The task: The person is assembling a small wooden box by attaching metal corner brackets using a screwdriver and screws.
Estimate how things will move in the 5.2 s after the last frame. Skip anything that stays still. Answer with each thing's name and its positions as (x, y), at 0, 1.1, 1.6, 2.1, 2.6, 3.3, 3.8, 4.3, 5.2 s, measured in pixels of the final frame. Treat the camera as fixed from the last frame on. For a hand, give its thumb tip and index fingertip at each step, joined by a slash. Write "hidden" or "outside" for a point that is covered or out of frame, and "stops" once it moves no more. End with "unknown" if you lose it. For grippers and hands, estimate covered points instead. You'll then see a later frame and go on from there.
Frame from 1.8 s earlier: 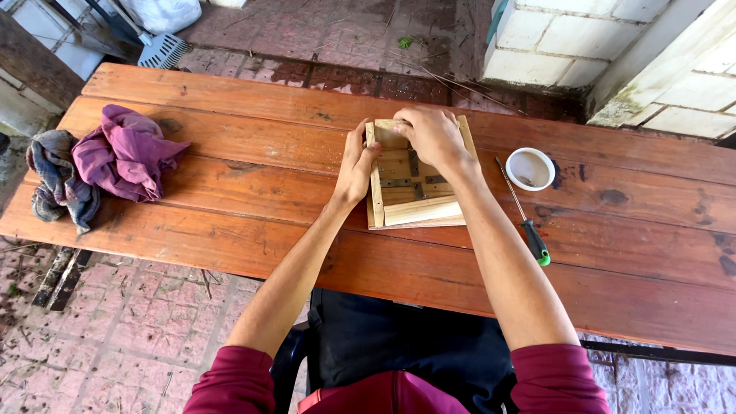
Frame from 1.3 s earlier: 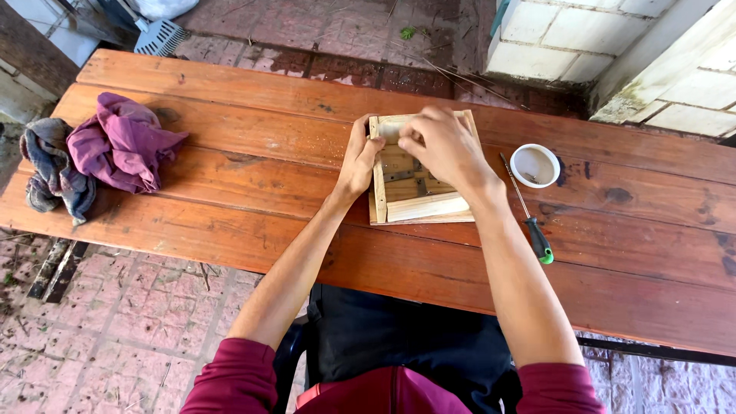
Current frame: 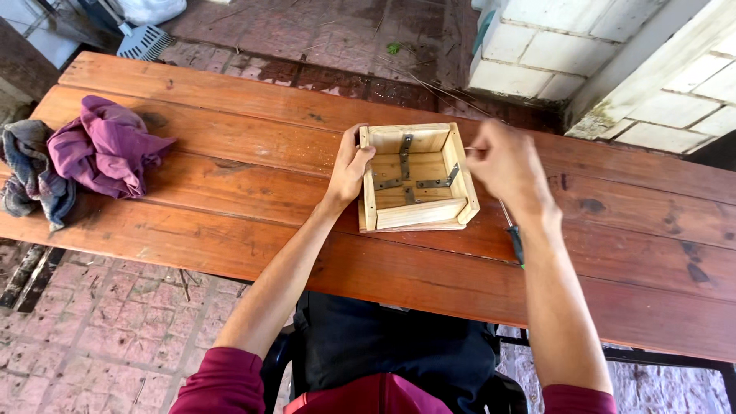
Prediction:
right hand: (469, 164)/(474, 160) (403, 179)/(402, 179) (408, 183)/(404, 178) (404, 179)/(401, 179) (405, 177)/(400, 177) (410, 181)/(409, 185) (405, 182)/(404, 186) (405, 183)/(402, 185) (524, 188)/(517, 186)

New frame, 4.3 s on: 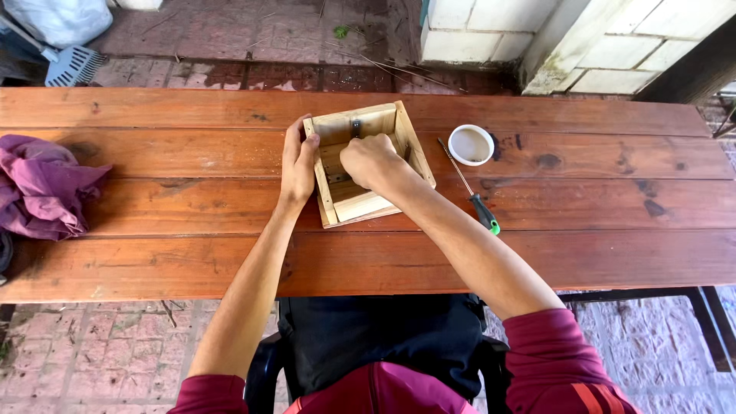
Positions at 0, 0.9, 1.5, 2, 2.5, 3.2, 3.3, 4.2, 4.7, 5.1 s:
right hand: (363, 169)/(361, 173) (480, 155)/(473, 153) (478, 145)/(469, 142) (471, 144)/(467, 141) (349, 162)/(340, 157) (352, 166)/(338, 161) (352, 165)/(338, 159) (352, 171)/(350, 174) (346, 154)/(357, 153) (472, 224)/(486, 206)

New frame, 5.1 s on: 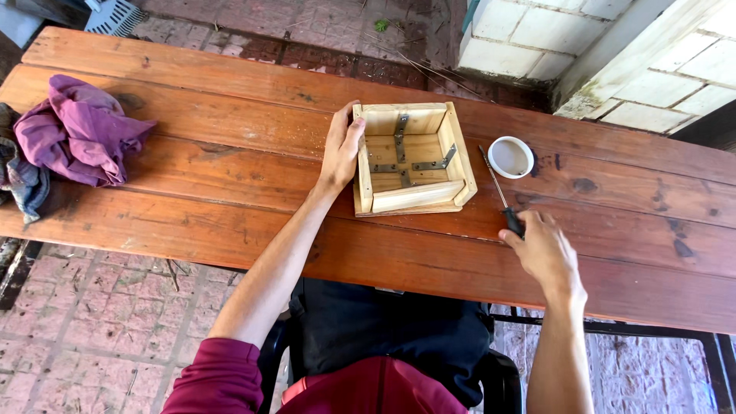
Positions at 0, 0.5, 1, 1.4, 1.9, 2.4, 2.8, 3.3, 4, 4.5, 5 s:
green and black screwdriver: (506, 208) (557, 140) (439, 125) (431, 129) (414, 125) (401, 127) (401, 121) (403, 118) (416, 123) (434, 127) (425, 128)
left hand: (361, 118)/(358, 100) (424, 139)/(427, 83) (397, 136)/(393, 128) (394, 138)/(390, 125) (390, 130)/(380, 135) (389, 128)/(368, 147) (385, 132)/(389, 138) (381, 138)/(386, 140) (383, 138)/(386, 147) (397, 135)/(393, 136) (388, 138)/(386, 142)
right hand: (503, 234)/(518, 219) (489, 138)/(505, 97) (410, 126)/(402, 100) (421, 124)/(390, 96) (354, 92)/(421, 90) (386, 116)/(375, 72) (382, 110)/(386, 63) (399, 85)/(373, 75) (362, 81)/(430, 93) (377, 80)/(440, 101) (396, 105)/(396, 91)

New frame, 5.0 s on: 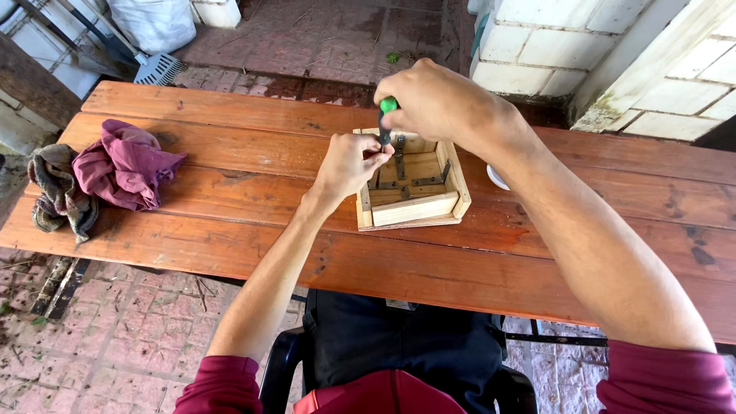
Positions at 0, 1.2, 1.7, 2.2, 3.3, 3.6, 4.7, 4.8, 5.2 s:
green and black screwdriver: (385, 140) (373, 140) (384, 135) (407, 142) (408, 144) (412, 144) (457, 133) (509, 143) (507, 219)
left hand: (387, 157)/(385, 161) (377, 158)/(378, 165) (391, 157)/(394, 150) (406, 158)/(405, 163) (409, 160)/(415, 163) (410, 160)/(417, 163) (371, 146)/(360, 120) (343, 157)/(333, 137) (372, 182)/(356, 155)
right hand: (386, 126)/(387, 114) (370, 141)/(386, 109) (369, 115)/(388, 111) (406, 123)/(399, 91) (408, 136)/(408, 105) (397, 103)/(458, 121) (467, 131)/(476, 122) (514, 156)/(545, 151) (505, 233)/(516, 222)

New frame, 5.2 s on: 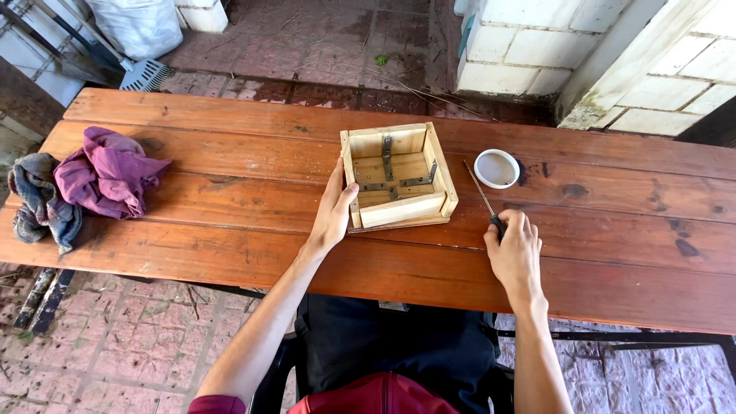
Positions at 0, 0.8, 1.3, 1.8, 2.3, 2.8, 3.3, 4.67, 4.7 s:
left hand: (357, 181)/(341, 155) (355, 160)/(345, 130) (368, 142)/(372, 118) (361, 143)/(363, 127) (363, 148)/(359, 123) (368, 156)/(359, 121) (362, 145)/(359, 123) (356, 141)/(352, 122) (357, 140)/(353, 121)
right hand: (492, 228)/(503, 217) (459, 135)/(438, 129) (459, 140)/(452, 136) (463, 137)/(444, 128) (470, 136)/(454, 126) (460, 139)/(453, 124) (442, 148)/(438, 128) (473, 196)/(486, 188) (476, 209)/(493, 199)

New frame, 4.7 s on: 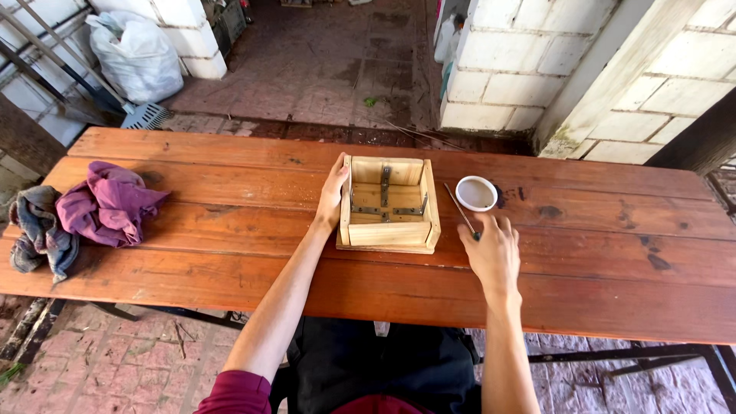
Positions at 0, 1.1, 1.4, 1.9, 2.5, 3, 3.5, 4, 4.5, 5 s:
green and black screwdriver: (473, 231) (396, 139) (394, 148) (394, 150) (396, 154) (395, 152) (438, 139) (455, 198) (455, 226) (453, 228)
left hand: (346, 168)/(343, 152) (399, 174)/(397, 176) (400, 173)/(400, 172) (397, 174)/(398, 170) (398, 178)/(395, 177) (398, 176)/(395, 175) (376, 155)/(378, 139) (338, 180)/(342, 168) (343, 191)/(349, 177) (338, 183)/(345, 169)
right hand: (460, 229)/(475, 220) (405, 138)/(398, 117) (403, 140)/(394, 121) (396, 141)/(392, 124) (394, 152)/(407, 130) (393, 139)/(408, 130) (440, 138)/(453, 136) (462, 223)/(464, 198) (449, 241)/(459, 218) (458, 182)/(453, 174)

